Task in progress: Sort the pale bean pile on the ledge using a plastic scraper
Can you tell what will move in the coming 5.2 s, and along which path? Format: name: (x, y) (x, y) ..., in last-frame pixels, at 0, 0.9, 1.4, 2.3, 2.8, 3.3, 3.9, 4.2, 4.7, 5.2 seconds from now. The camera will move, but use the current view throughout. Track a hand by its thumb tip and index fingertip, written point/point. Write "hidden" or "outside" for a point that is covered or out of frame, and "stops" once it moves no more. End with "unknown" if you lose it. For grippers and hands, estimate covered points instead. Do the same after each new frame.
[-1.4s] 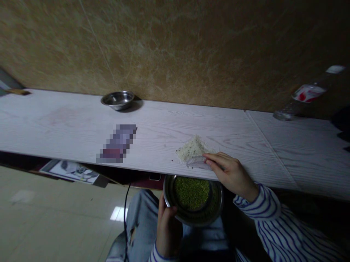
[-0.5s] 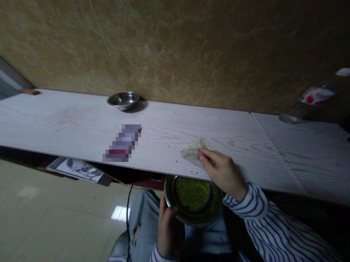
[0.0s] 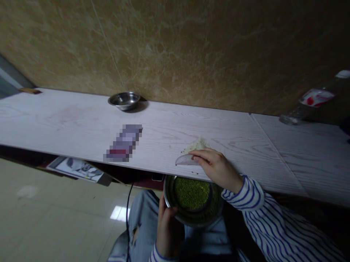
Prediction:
clear plastic semicircular scraper: (187, 160) (200, 165) (186, 157) (196, 170) (208, 160) (217, 146) (220, 153) (226, 156) (231, 160) (232, 167)
steel bowl of green beans: (194, 199) (192, 199) (189, 199) (197, 202) (202, 203) (203, 201) (206, 203) (208, 204) (209, 205) (211, 205)
pile of pale grains: (198, 146) (198, 146) (198, 146) (198, 146) (201, 149) (202, 148) (201, 150) (202, 151) stops
left hand: (174, 203)/(169, 184) (173, 203)/(168, 184) (172, 205)/(167, 188) (178, 205)/(173, 186) (182, 205)/(177, 185) (184, 202)/(178, 184) (185, 204)/(180, 186) (189, 206)/(182, 184) stops
right hand: (195, 157)/(186, 154) (210, 162)/(202, 158) (195, 156)/(186, 153) (207, 169)/(199, 164) (217, 158)/(208, 154) (223, 144)/(216, 140) (225, 151)/(219, 146) (233, 155)/(226, 150) (238, 158)/(231, 152) (240, 165)/(233, 160)

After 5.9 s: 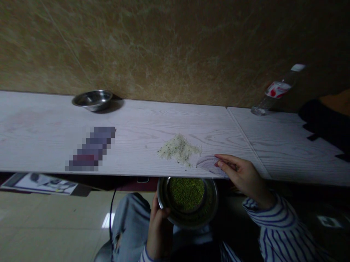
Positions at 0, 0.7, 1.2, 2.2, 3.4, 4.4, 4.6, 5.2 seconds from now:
clear plastic semicircular scraper: (210, 164) (206, 169) (202, 169) (203, 166) (202, 155) (198, 164) (194, 168) (200, 158)
right hand: (218, 163)/(212, 158) (212, 167)/(206, 162) (209, 167)/(203, 162) (211, 164)/(205, 159) (205, 152)/(201, 148) (204, 161)/(198, 158) (200, 164)/(194, 160) (205, 156)/(200, 151)

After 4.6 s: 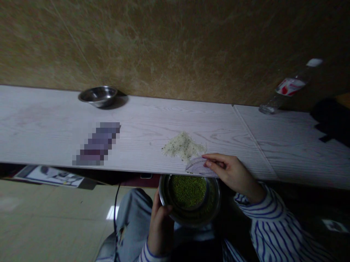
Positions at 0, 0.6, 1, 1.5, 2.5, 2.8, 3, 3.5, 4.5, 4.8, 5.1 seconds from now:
clear plastic semicircular scraper: (199, 166) (205, 156) (209, 148) (205, 149) (207, 154) (204, 153) (201, 155) (202, 157) (202, 162) stops
right hand: (206, 162)/(199, 159) (211, 154)/(205, 149) (214, 144)/(208, 140) (210, 147)/(204, 142) (213, 151)/(207, 147) (211, 150)/(205, 146) (209, 152)/(202, 147) (209, 154)/(202, 149) (209, 160)/(202, 156) stops

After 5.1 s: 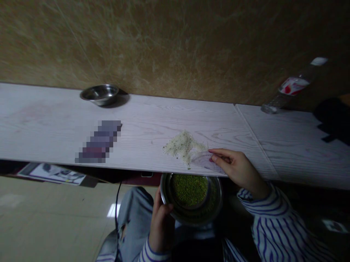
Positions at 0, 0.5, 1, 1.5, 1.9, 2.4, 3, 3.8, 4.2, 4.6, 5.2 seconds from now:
clear plastic semicircular scraper: (205, 159) (202, 162) (200, 155) (197, 160) (194, 160) (206, 152) (204, 158) (201, 161) (203, 153) (199, 152) (196, 154)
right hand: (211, 158)/(205, 153) (209, 160)/(202, 156) (205, 153)/(198, 148) (204, 156)/(197, 153) (200, 156)/(192, 152) (212, 149)/(205, 144) (211, 155)/(204, 151) (208, 158)/(201, 154) (208, 151)/(202, 146) (204, 149)/(198, 144) (202, 150)/(194, 147)

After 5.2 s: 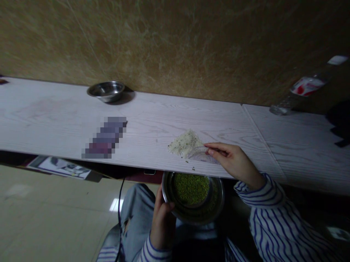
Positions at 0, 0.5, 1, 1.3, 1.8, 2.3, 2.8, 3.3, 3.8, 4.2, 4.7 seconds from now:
clear plastic semicircular scraper: (201, 154) (202, 155) (198, 151) (194, 152) (195, 159) (196, 166) (188, 168) (207, 165) (213, 151) (218, 152) (167, 142)
steel bowl of green beans: (193, 196) (194, 197) (194, 196) (193, 196) (191, 196) (192, 197) (180, 201) (175, 208) (164, 197) (170, 193) (172, 191)
left hand: (172, 199)/(168, 179) (172, 200)/(169, 180) (172, 200)/(168, 178) (171, 200)/(168, 179) (170, 200)/(166, 179) (170, 201)/(166, 180) (158, 212)/(155, 186) (148, 214)/(149, 192) (142, 207)/(143, 187) (148, 195)/(147, 180) unknown
right hand: (207, 150)/(199, 147) (209, 151)/(201, 147) (204, 148)/(197, 144) (201, 149)/(193, 145) (203, 155)/(196, 151) (205, 165)/(200, 157) (196, 166)/(188, 159) (209, 162)/(206, 153) (213, 150)/(214, 142) (220, 150)/(220, 145) (174, 146)/(166, 138)

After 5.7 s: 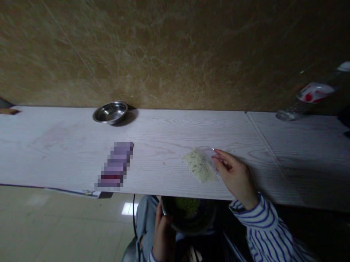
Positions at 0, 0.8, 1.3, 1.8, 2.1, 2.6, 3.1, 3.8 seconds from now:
clear plastic semicircular scraper: (209, 156) (196, 152) (194, 160) (211, 161) (200, 162) (187, 172) (196, 189) (200, 182)
pile of pale grains: (200, 164) (201, 165) (196, 169) (196, 166) (194, 166) (190, 168) stops
right hand: (214, 159)/(211, 151) (199, 149)/(194, 146) (199, 157)/(192, 154) (213, 159)/(208, 153) (204, 161)/(198, 155) (193, 169)/(184, 166) (204, 186)/(196, 182) (209, 182)/(201, 177)

